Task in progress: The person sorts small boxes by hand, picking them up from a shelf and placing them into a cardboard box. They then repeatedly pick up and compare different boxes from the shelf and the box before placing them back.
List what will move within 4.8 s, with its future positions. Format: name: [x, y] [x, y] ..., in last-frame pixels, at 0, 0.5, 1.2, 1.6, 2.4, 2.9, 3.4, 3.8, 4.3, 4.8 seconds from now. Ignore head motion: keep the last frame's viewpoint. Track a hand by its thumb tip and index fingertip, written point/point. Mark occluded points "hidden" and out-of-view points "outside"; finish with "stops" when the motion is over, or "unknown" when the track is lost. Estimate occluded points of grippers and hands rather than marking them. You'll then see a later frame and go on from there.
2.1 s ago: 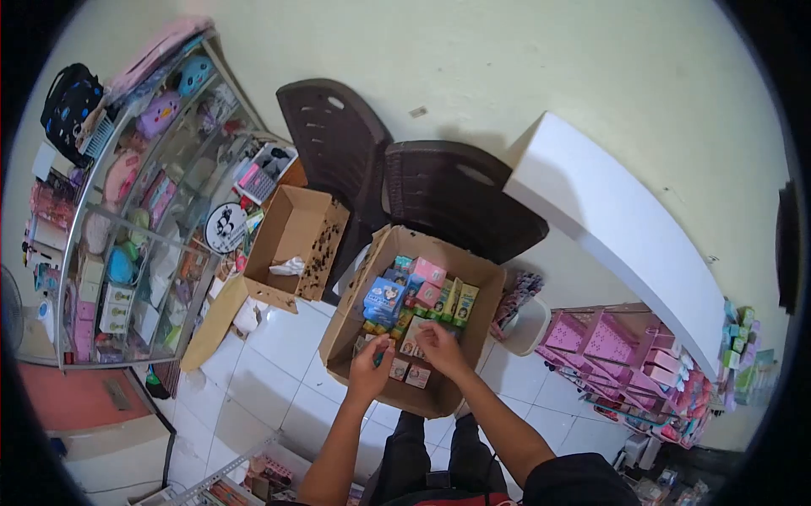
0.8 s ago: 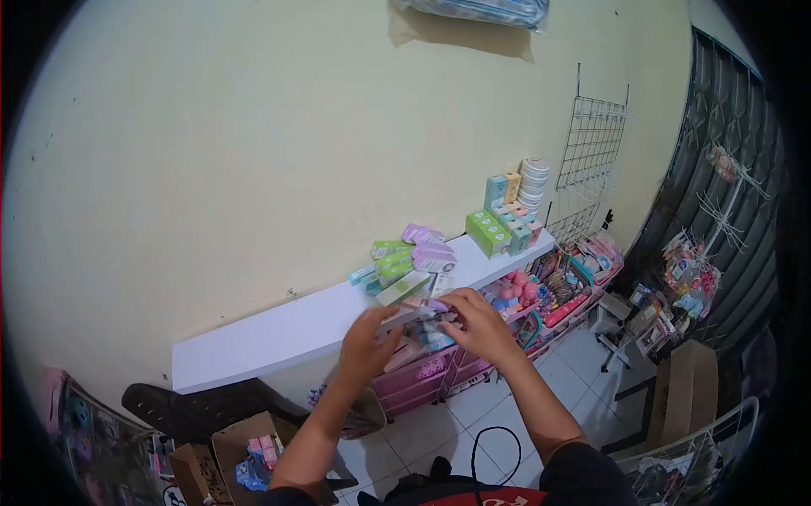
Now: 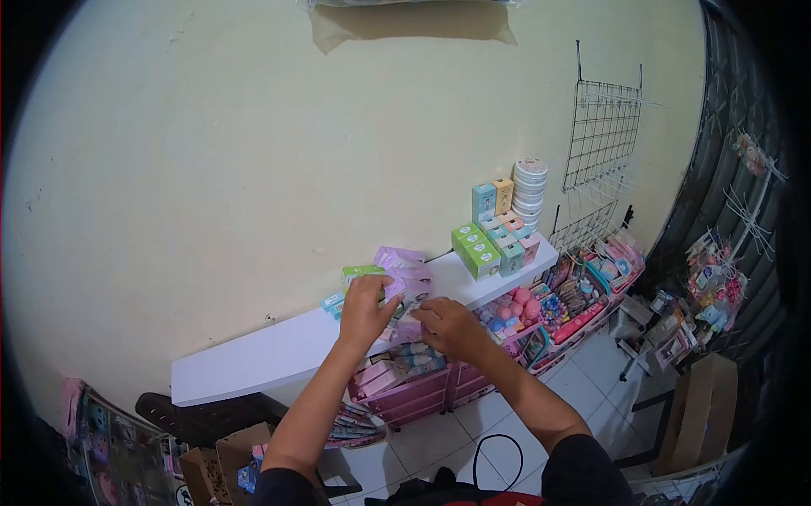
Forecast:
purple and white small carton: [397, 291] [364, 330] [273, 494] outside [286, 496] [279, 488] stops
purple and white small carton: [416, 304] [417, 323] [264, 455] [241, 475] [286, 484] stops
left hand: [399, 299]/[389, 282] [348, 324]/[338, 307] [249, 494]/[245, 489] outside [276, 488]/[274, 486] [273, 495]/[269, 492] [266, 476]/[263, 469] [313, 433]/[311, 420] [387, 298]/[375, 280] [394, 289]/[384, 273]
right hand: [427, 335]/[417, 314] [423, 328]/[425, 306] [269, 454]/[259, 438] [244, 473]/[238, 463] [286, 487]/[290, 479] [274, 484]/[277, 477] [289, 461]/[286, 452] [349, 412]/[348, 401] [410, 285]/[410, 266] [406, 266]/[404, 250]

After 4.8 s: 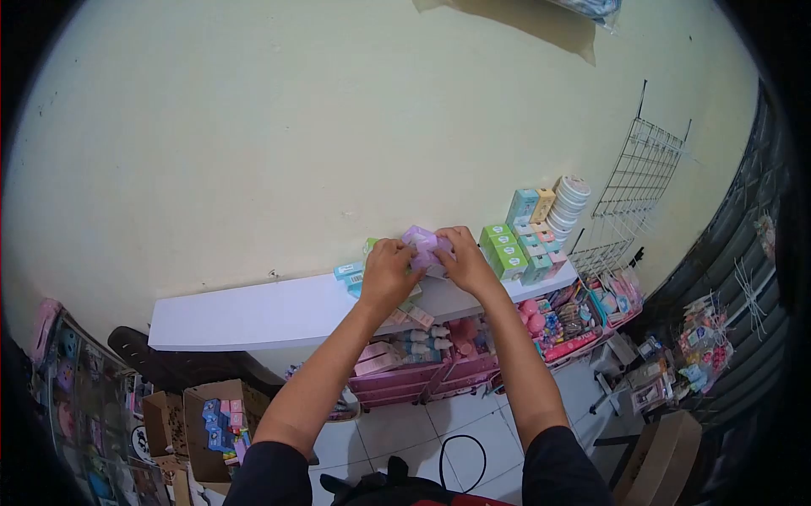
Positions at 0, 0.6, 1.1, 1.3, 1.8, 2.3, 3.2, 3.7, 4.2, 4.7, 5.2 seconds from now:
purple and white small carton: [416, 243] [356, 325] [258, 402] [228, 421] [184, 449] [179, 447] [220, 454] [230, 451] stops
purple and white small carton: [435, 254] [393, 301] [331, 399] [291, 409] [231, 420] [211, 427] [246, 451] stops
left hand: [420, 272]/[413, 254] [339, 311]/[336, 290] [246, 395]/[242, 383] [216, 409]/[214, 398] [175, 442]/[173, 435] [172, 441]/[171, 436] [221, 449]/[219, 448] [231, 450]/[226, 448] [222, 446]/[220, 444] [218, 445]/[220, 439] [258, 422]/[260, 412]
right hand: [437, 251]/[438, 234] [396, 290]/[401, 267] [323, 382]/[322, 374] [280, 393]/[278, 386] [216, 407]/[215, 399] [197, 415]/[198, 410] [240, 445]/[243, 436] [244, 449]/[248, 439] [236, 440]/[241, 434] [243, 433]/[241, 428] [306, 410]/[301, 397]

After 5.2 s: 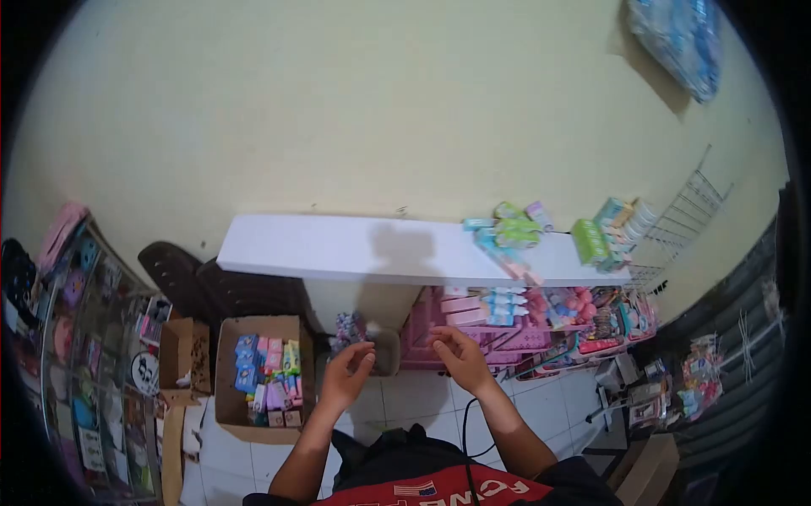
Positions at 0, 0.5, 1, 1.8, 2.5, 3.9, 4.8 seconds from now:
purple and white small carton: [539, 216] [539, 216] [541, 216] [545, 213] [397, 289] [277, 388] [255, 413]
green and white small carton: [518, 226] [518, 226] [513, 226] [513, 215] [345, 325] [255, 392] [251, 420]
left hand: [372, 357]/[372, 347] [514, 291]/[512, 282] [517, 231]/[510, 217] [513, 215]/[506, 202] [338, 305]/[333, 288] [253, 389]/[248, 387] [244, 420]/[244, 421]
right hand: [437, 344]/[430, 331] [559, 264]/[555, 253] [553, 227]/[554, 214] [550, 232]/[561, 214] [410, 325]/[402, 291] [270, 402]/[279, 394] [262, 411]/[259, 405]

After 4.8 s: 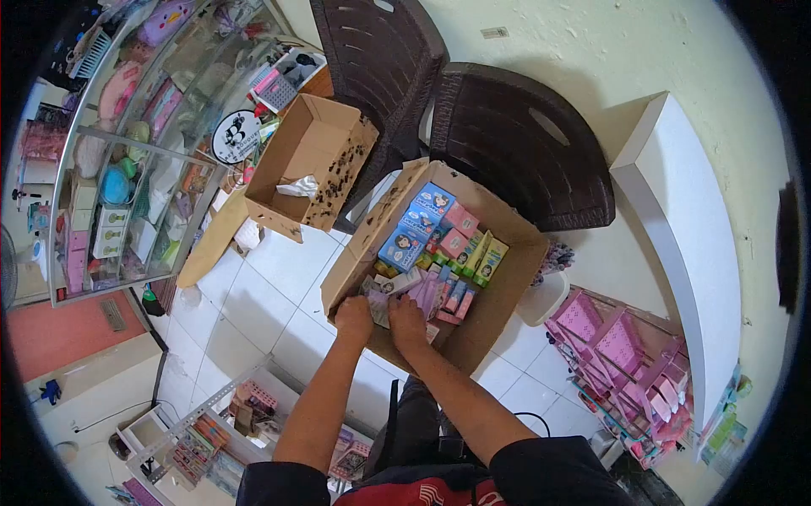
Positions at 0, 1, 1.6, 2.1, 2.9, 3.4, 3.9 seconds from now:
green and white small carton: [727, 407] [727, 407] [727, 407] [727, 407] [731, 413] hidden [660, 501]
green and white small carton: [742, 388] [742, 388] [742, 388] [742, 388] [738, 394] hidden [670, 494]
left hand: [364, 311]/[361, 310] [496, 387]/[496, 368] [641, 473]/[647, 459] [712, 456]/[722, 445] [725, 424]/[737, 414] unknown
right hand: [397, 313]/[397, 301] [542, 395]/[545, 376] [647, 480]/[657, 468] unknown

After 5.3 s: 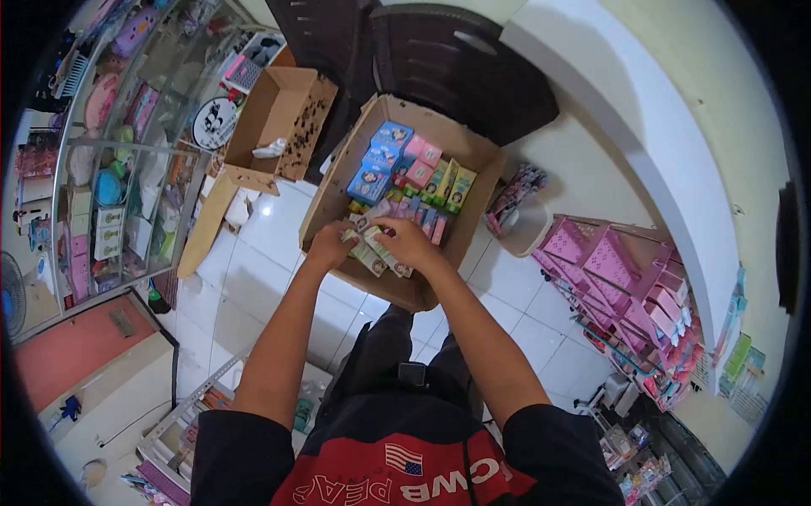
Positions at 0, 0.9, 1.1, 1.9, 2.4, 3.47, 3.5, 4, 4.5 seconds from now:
slim blue and pink box: [722, 323] [722, 323] [722, 323] [722, 323] [722, 323] [726, 328] [727, 325] [726, 313] [737, 307]
slim blue and pink box: [720, 340] [720, 340] [720, 340] [720, 340] [720, 340] [721, 344] [721, 342] [727, 351] [729, 382]
left hand: [358, 241]/[350, 227] [335, 242]/[332, 232] [342, 241]/[340, 226] [422, 270]/[426, 250] [551, 366]/[565, 339] [712, 376]/[730, 370] [713, 373]/[732, 368] [715, 358]/[729, 351] [734, 332]/[744, 329]
right hand: [376, 237]/[373, 222] [359, 257]/[349, 245] [377, 247]/[367, 237] [476, 289]/[473, 269] [602, 388]/[612, 366] [714, 376]/[722, 369] [714, 373]/[723, 366] [720, 379]/[729, 373] [722, 405]/[731, 400]

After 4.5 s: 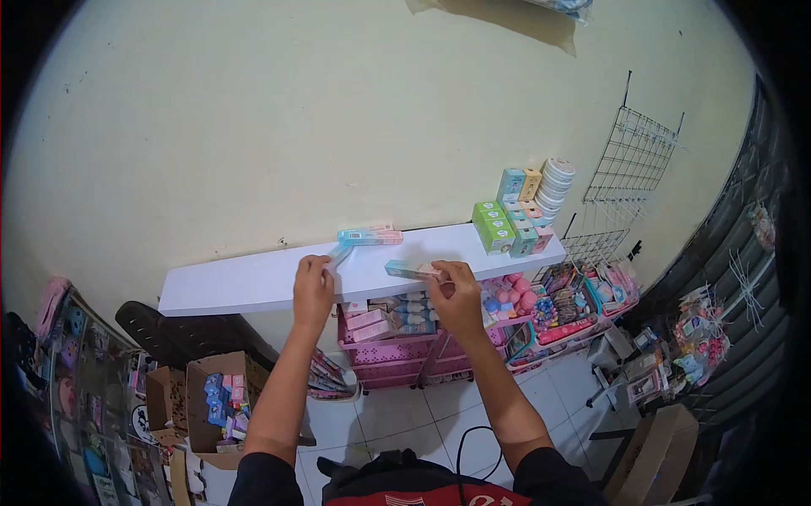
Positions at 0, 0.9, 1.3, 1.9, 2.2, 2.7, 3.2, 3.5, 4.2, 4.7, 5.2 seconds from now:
slim blue and pink box: [336, 259] [179, 354] [169, 406] [216, 432] [242, 444] [244, 443] [246, 442] [232, 439] hidden hidden hidden
slim blue and pink box: [413, 271] [219, 338] [189, 392] [210, 416] [228, 426] [237, 430] [245, 435] [233, 431] hidden hidden hidden
left hand: [326, 275]/[327, 262] [183, 373]/[178, 363] [172, 410]/[165, 403] [221, 437]/[220, 434] [242, 448]/[241, 445] [260, 450]/[260, 448] [247, 440]/[246, 438] [227, 426]/[228, 423] [237, 395]/[239, 389] [309, 378]/[311, 369] [350, 331]/[352, 321]
right hand: [436, 280]/[437, 264] [246, 337]/[245, 326] [197, 386]/[194, 375] [224, 421]/[222, 414] [239, 424]/[238, 420] [262, 440]/[262, 438] [251, 434]/[248, 432] [228, 416]/[225, 411] [276, 386]/[276, 376] [367, 372]/[367, 358] [412, 322]/[410, 305]

